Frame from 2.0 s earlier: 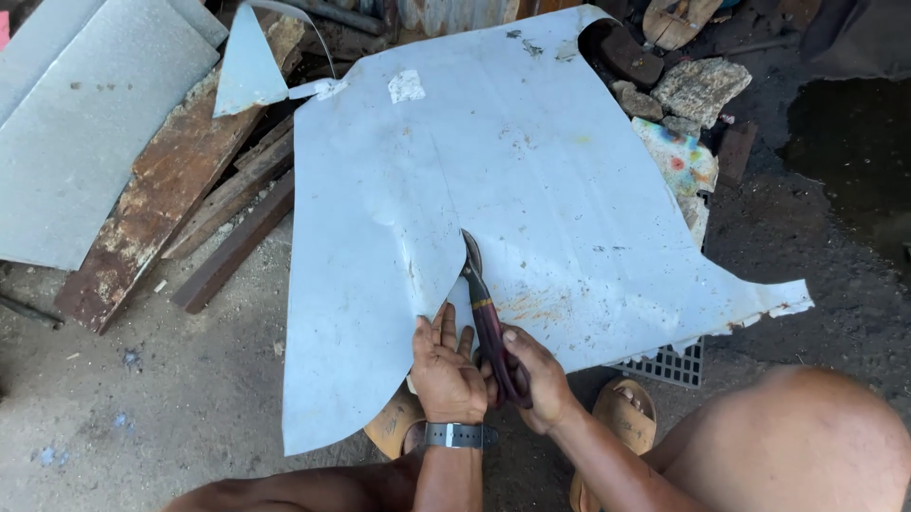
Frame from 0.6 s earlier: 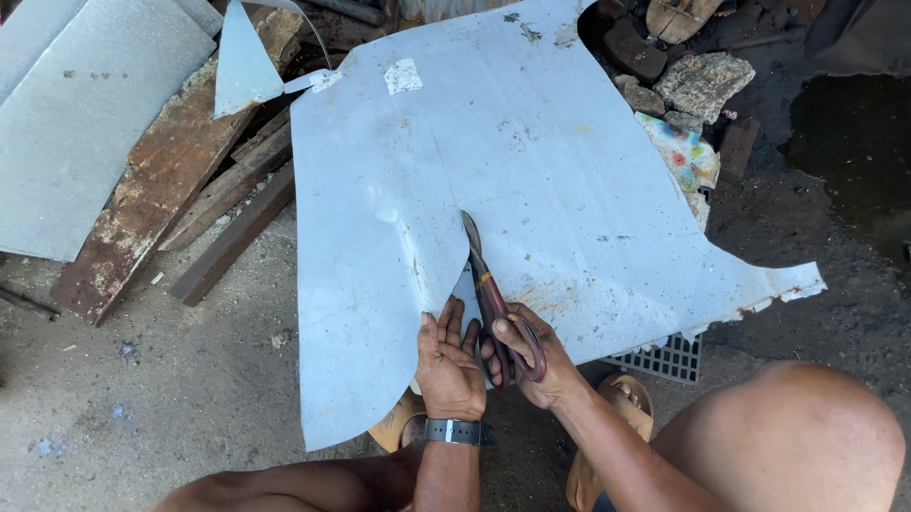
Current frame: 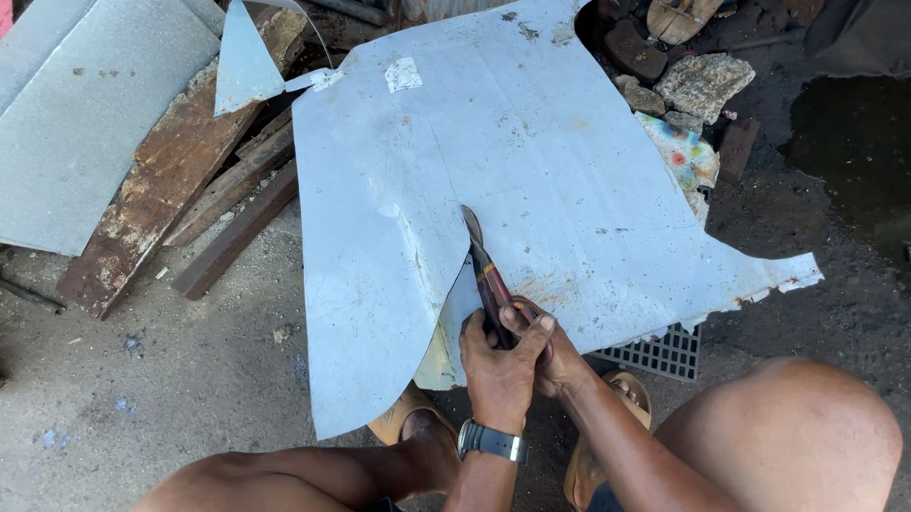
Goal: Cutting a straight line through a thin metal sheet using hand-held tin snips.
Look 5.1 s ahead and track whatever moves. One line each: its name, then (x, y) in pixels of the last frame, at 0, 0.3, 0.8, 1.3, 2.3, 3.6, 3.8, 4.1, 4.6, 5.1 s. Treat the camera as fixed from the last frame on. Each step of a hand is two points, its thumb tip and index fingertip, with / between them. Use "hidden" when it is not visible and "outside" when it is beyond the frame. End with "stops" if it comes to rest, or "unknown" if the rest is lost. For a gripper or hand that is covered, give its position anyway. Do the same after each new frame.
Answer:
left hand: (547, 323)/(481, 308) (551, 313)/(480, 306) (539, 312)/(480, 306) (474, 320)/(462, 316) (422, 302)/(454, 285) (524, 326)/(488, 299) (521, 327)/(483, 301) (387, 336)/(414, 322) (388, 339)/(404, 329) (392, 342)/(420, 329)
right hand: (518, 311)/(498, 299) (538, 299)/(528, 317) (548, 285)/(516, 307) (549, 295)/(497, 316) (499, 297)/(488, 303) (501, 320)/(495, 303) (534, 288)/(482, 306) (487, 301)/(475, 306) (494, 302)/(484, 304) (504, 308)/(491, 309)

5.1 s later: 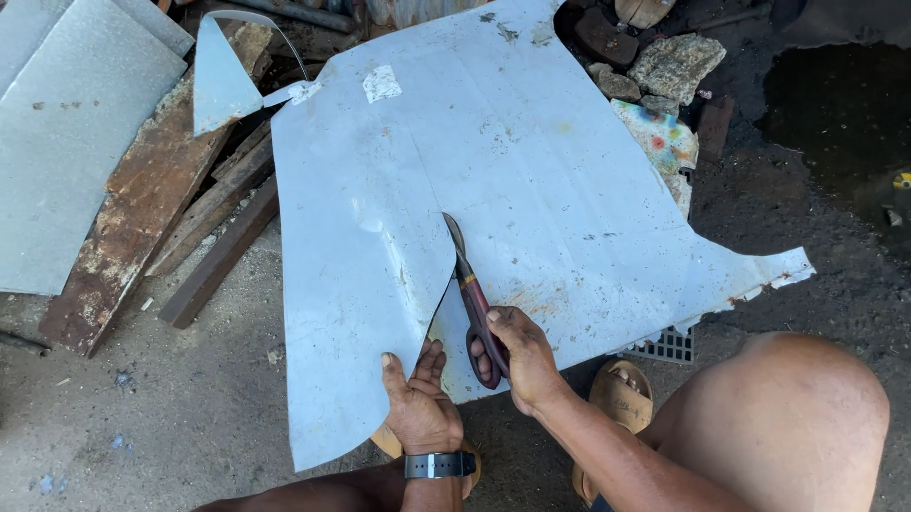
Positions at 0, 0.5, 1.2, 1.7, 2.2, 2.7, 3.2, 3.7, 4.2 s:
left hand: (385, 360)/(413, 343) (401, 336)/(412, 323) (407, 335)/(428, 322) (405, 334)/(426, 324) (516, 326)/(468, 304) (474, 334)/(458, 317) (389, 359)/(403, 348) (389, 358)/(399, 347) (393, 363)/(413, 356)
right hand: (495, 316)/(482, 318) (496, 335)/(481, 312) (483, 301)/(482, 312) (478, 310)/(477, 307) (472, 310)/(471, 297) (476, 300)/(468, 305) (487, 310)/(481, 314) (504, 342)/(478, 307) (480, 299)/(480, 298)

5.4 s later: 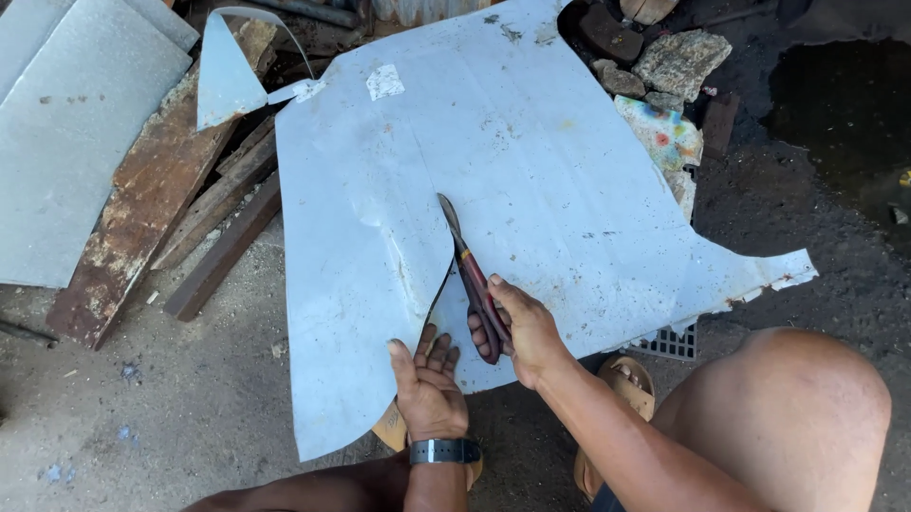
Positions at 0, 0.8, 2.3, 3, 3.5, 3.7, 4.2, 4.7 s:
left hand: (388, 349)/(418, 328) (396, 347)/(414, 336) (510, 319)/(483, 297) (400, 338)/(437, 317) (421, 345)/(458, 336) (416, 346)/(451, 339) (418, 342)/(454, 334) (420, 338)/(456, 332)
right hand: (495, 280)/(477, 297) (532, 301)/(482, 302) (476, 301)/(480, 291) (477, 280)/(470, 295) (484, 301)/(484, 309) (527, 296)/(483, 300) (501, 290)/(490, 282) (482, 282)/(484, 283)

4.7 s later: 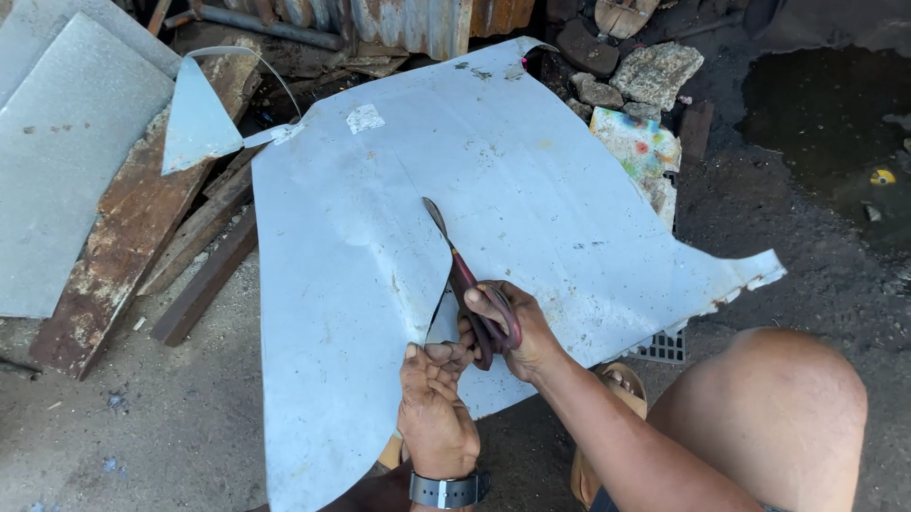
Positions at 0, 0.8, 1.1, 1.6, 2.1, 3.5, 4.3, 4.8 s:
tin snips with maroon handles: (463, 276) (462, 286) (463, 285) (459, 289) (459, 288) (456, 277) (457, 282) (475, 304)
left hand: (409, 354)/(445, 346) (500, 336)/(470, 319) (507, 332)/(467, 314) (401, 364)/(439, 343) (408, 357)/(445, 343) (405, 356)/(439, 348) (410, 362)/(438, 360) (436, 392)/(470, 376)
right hand: (468, 295)/(471, 296) (467, 315)/(474, 308) (504, 275)/(481, 284) (482, 290)/(472, 298) (479, 299)/(477, 320) (455, 305)/(461, 299) (460, 291)/(464, 296) (487, 321)/(490, 331)

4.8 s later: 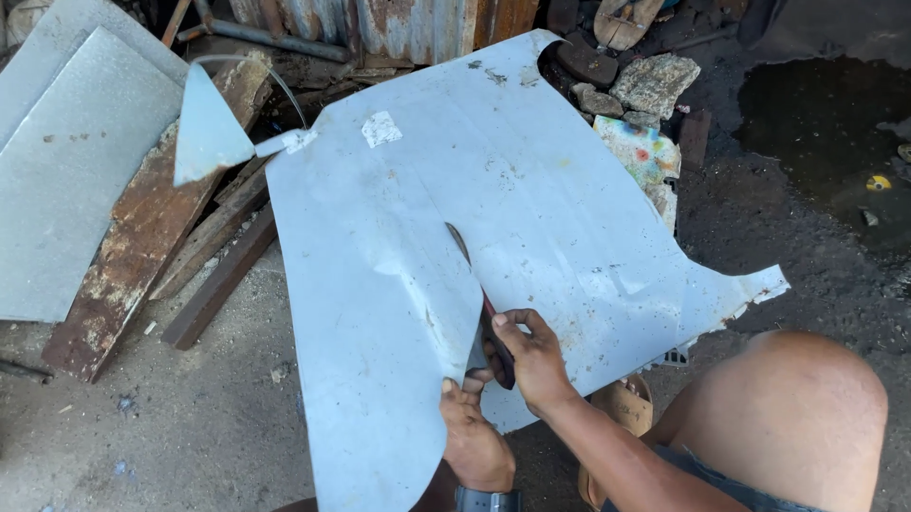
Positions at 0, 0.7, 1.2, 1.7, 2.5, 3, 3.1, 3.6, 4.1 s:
left hand: (448, 387)/(481, 373) (459, 373)/(476, 357) (436, 358)/(468, 340) stops
right hand: (498, 318)/(500, 328) (515, 320)/(506, 322) (524, 338)/(491, 325) (504, 311)/(478, 299) (490, 317)/(489, 329) (488, 318)/(490, 333) (490, 320)/(480, 339) (487, 323)/(486, 331) (516, 293)/(480, 328)

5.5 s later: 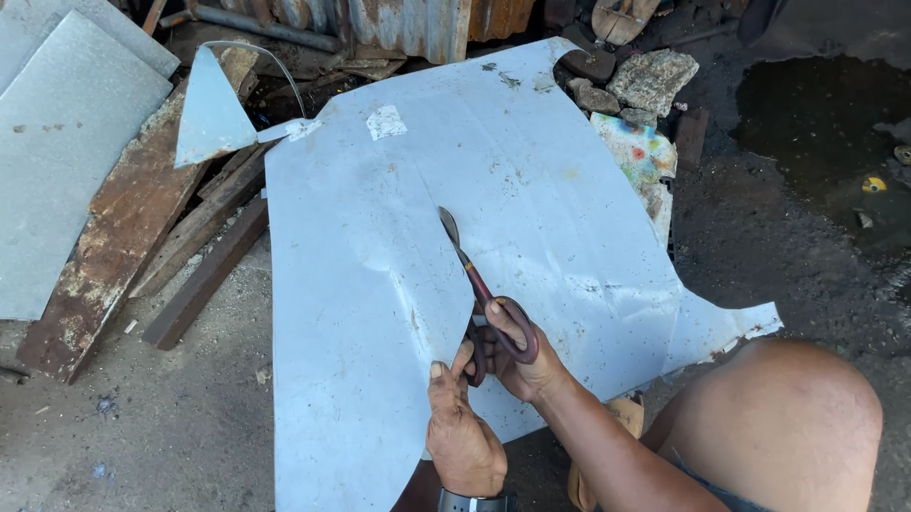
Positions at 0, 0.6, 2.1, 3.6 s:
left hand: (430, 367)/(460, 347) (434, 371)/(466, 348) (438, 356)/(474, 338) (428, 357)/(440, 351)
right hand: (490, 305)/(475, 322) (479, 314)/(484, 332) (489, 310)/(491, 326) (480, 316)/(460, 308)

